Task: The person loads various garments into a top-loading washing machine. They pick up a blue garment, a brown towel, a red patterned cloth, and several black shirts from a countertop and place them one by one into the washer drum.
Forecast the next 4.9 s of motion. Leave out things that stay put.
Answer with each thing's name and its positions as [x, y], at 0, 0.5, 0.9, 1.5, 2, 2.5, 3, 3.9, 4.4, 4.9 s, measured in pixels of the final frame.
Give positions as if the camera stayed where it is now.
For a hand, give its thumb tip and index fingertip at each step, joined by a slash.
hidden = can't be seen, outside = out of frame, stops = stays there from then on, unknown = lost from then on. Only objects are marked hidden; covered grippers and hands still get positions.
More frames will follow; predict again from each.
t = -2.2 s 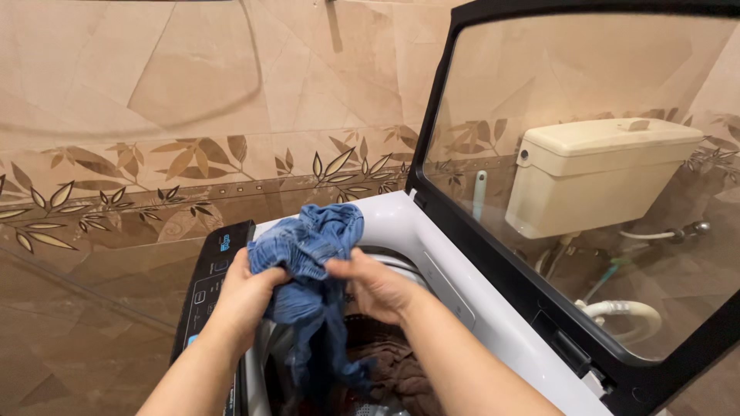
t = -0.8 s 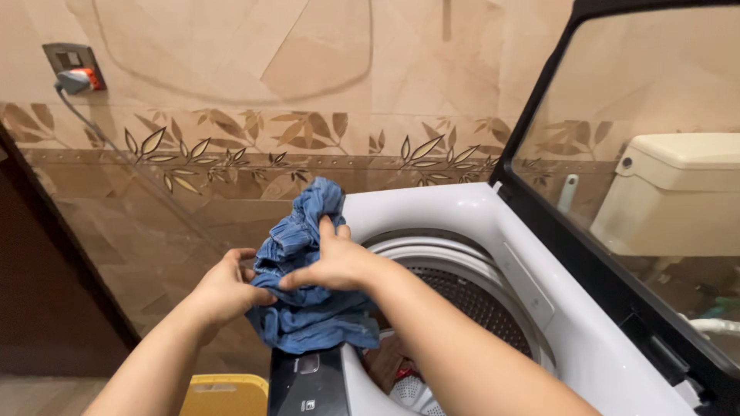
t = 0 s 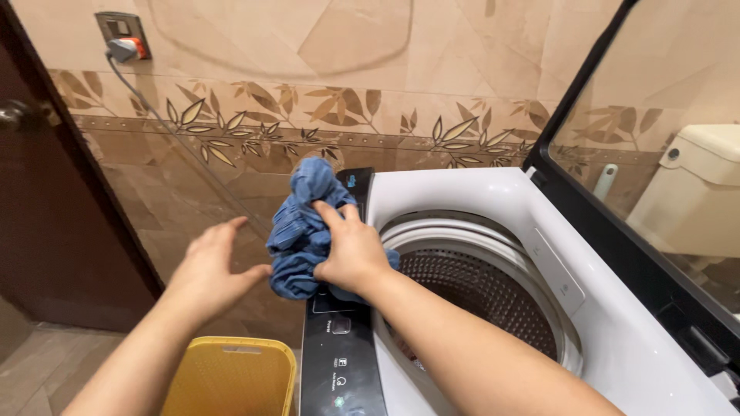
blue garment: [308, 235] [126, 314] [84, 352] [176, 414] outside outside hidden hidden hidden hidden
brown towel: [419, 335] [419, 335] [419, 335] [419, 335] [419, 335] [419, 335] [419, 335] [419, 335] [419, 335] [483, 274]
left hand: [266, 272]/[239, 217] [77, 293]/[30, 260] outside [33, 366]/outside [94, 344]/[60, 309] [173, 296]/[151, 255] [314, 259]/[300, 216] [454, 271]/[447, 240] [453, 290]/[444, 266] [453, 290]/[444, 267]
right hand: [318, 272]/[316, 204] [111, 329]/[144, 252] [80, 368]/[112, 288] [149, 370]/[158, 323] [165, 330]/[151, 292] [264, 282]/[256, 242] [365, 261]/[372, 229] [454, 281]/[459, 258] [460, 317]/[453, 301] [464, 327]/[467, 310]

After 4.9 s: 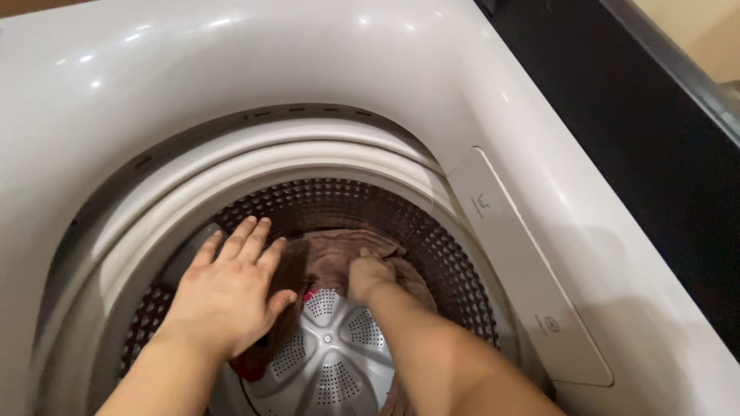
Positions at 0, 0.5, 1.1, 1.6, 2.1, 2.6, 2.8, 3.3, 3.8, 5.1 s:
brown towel: [349, 260] [350, 257] [331, 297] hidden hidden hidden hidden hidden hidden hidden
left hand: [290, 294]/[280, 235] [283, 287]/[270, 231] [278, 312]/[258, 228] [245, 244]/[239, 224] outside outside/[8, 271] outside outside outside outside
right hand: [352, 288]/[361, 253] [339, 292]/[351, 267] [321, 242]/[320, 234] [235, 304]/[270, 161] [287, 287]/[288, 253] outside outside [257, 290]/[273, 246] outside/[24, 152] unknown

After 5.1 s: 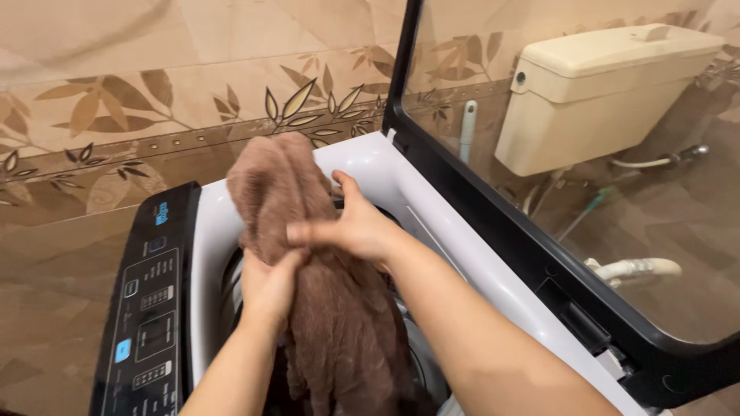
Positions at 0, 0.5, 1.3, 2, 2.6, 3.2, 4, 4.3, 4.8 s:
brown towel: [321, 289] [277, 282] [154, 291] outside outside outside outside outside outside
left hand: [301, 249]/[275, 223] [195, 227]/[235, 212] outside unknown
right hand: [295, 237]/[339, 180] [261, 285]/[269, 213] outside/[43, 170] unknown

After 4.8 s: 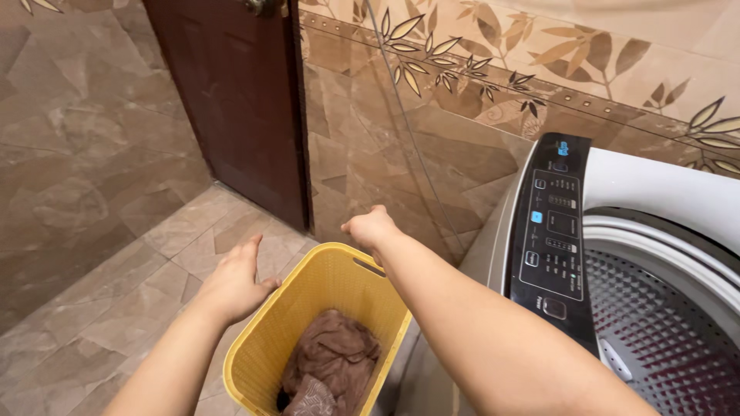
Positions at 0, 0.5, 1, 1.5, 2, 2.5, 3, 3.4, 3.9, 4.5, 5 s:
left hand: [275, 283]/[254, 232] [287, 275]/[274, 224] [317, 248]/[307, 197] [409, 233]/[405, 181] [567, 254]/[567, 198] [656, 297]/[662, 247] [635, 308]/[636, 267] [606, 335]/[614, 298] [590, 334]/[592, 299] [580, 336]/[576, 299] [574, 334]/[565, 299]
right hand: [344, 227]/[376, 208] [366, 237]/[399, 200] [395, 239]/[408, 184] [503, 237]/[518, 181] [619, 270]/[639, 225] [640, 310]/[655, 274] [582, 332]/[577, 304] [570, 365]/[555, 346] [559, 378]/[545, 368] [557, 391]/[546, 384] [557, 388]/[541, 376]

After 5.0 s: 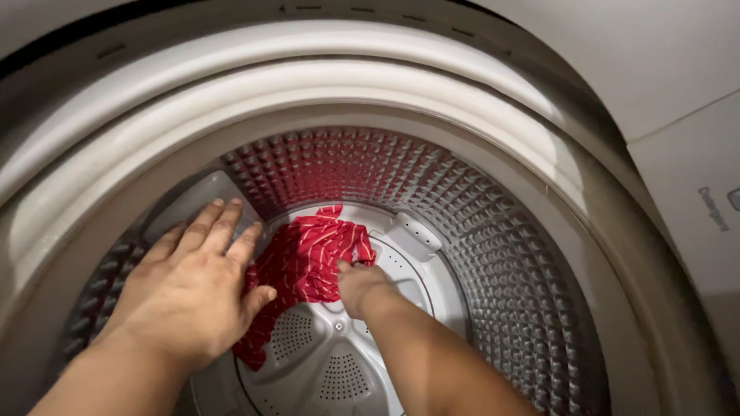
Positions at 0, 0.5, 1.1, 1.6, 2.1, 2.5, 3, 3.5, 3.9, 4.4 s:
red cloth with white stripes: [303, 266] [314, 278] [242, 345] outside hidden hidden hidden hidden hidden hidden
left hand: [281, 273]/[265, 192] [296, 314]/[287, 222] outside/[194, 267] unknown
right hand: [356, 299]/[342, 279] [340, 261]/[345, 254] [46, 134]/[7, 141] unknown

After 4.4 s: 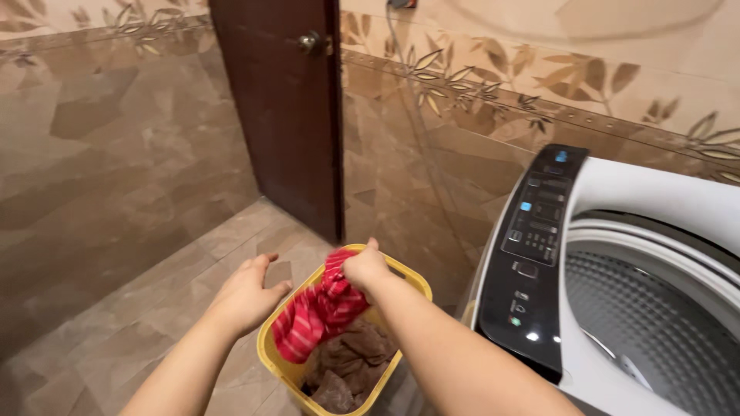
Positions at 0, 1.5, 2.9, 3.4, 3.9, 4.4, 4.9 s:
red cloth with white stripes: [321, 306] [313, 373] stops
left hand: [288, 283]/[273, 253] [69, 378]/[35, 332] outside outside outside outside outside
right hand: [346, 266]/[375, 237] [161, 318]/[176, 272] outside outside outside outside outside

